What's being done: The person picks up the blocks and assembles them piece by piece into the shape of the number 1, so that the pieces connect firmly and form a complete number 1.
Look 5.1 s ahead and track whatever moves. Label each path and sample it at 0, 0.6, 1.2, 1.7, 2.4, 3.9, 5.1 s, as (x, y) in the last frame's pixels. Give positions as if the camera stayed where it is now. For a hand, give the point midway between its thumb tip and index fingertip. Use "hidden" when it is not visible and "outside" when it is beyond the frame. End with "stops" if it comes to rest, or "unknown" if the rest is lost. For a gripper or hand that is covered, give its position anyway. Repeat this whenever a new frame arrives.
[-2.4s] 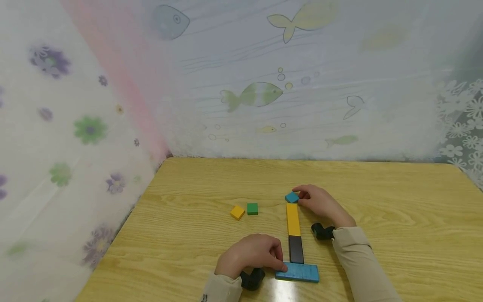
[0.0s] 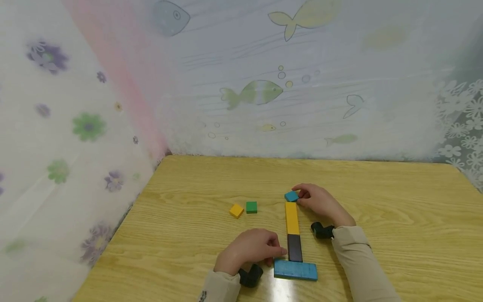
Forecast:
small yellow square block: (236, 211) (236, 211) (236, 209) (238, 211) (248, 220) (274, 203) (282, 198)
left hand: (279, 253) (272, 236) (243, 207) (241, 209) (251, 217) (274, 204) (279, 197)

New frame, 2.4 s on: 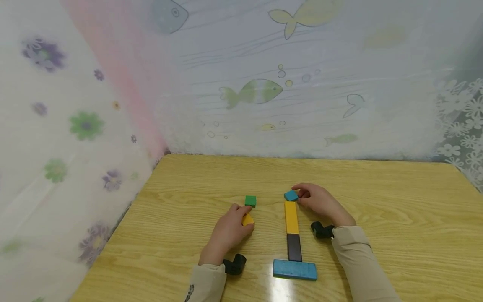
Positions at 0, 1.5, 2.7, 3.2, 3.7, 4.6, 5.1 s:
small yellow square block: (248, 220) (274, 203) (281, 197) stops
left hand: (250, 216) (273, 204) (278, 196) stops

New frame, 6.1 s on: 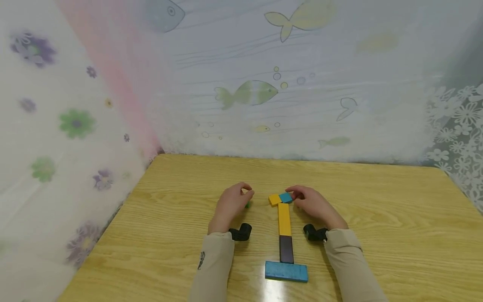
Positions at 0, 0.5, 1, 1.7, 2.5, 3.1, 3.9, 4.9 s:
small green square block: (247, 204) (247, 204) (245, 202) (245, 199) (247, 200) (248, 202) (256, 202) (263, 204)
left hand: (252, 191) (242, 191) (239, 194) (243, 198) (245, 201) (247, 203) (255, 202) (260, 205)

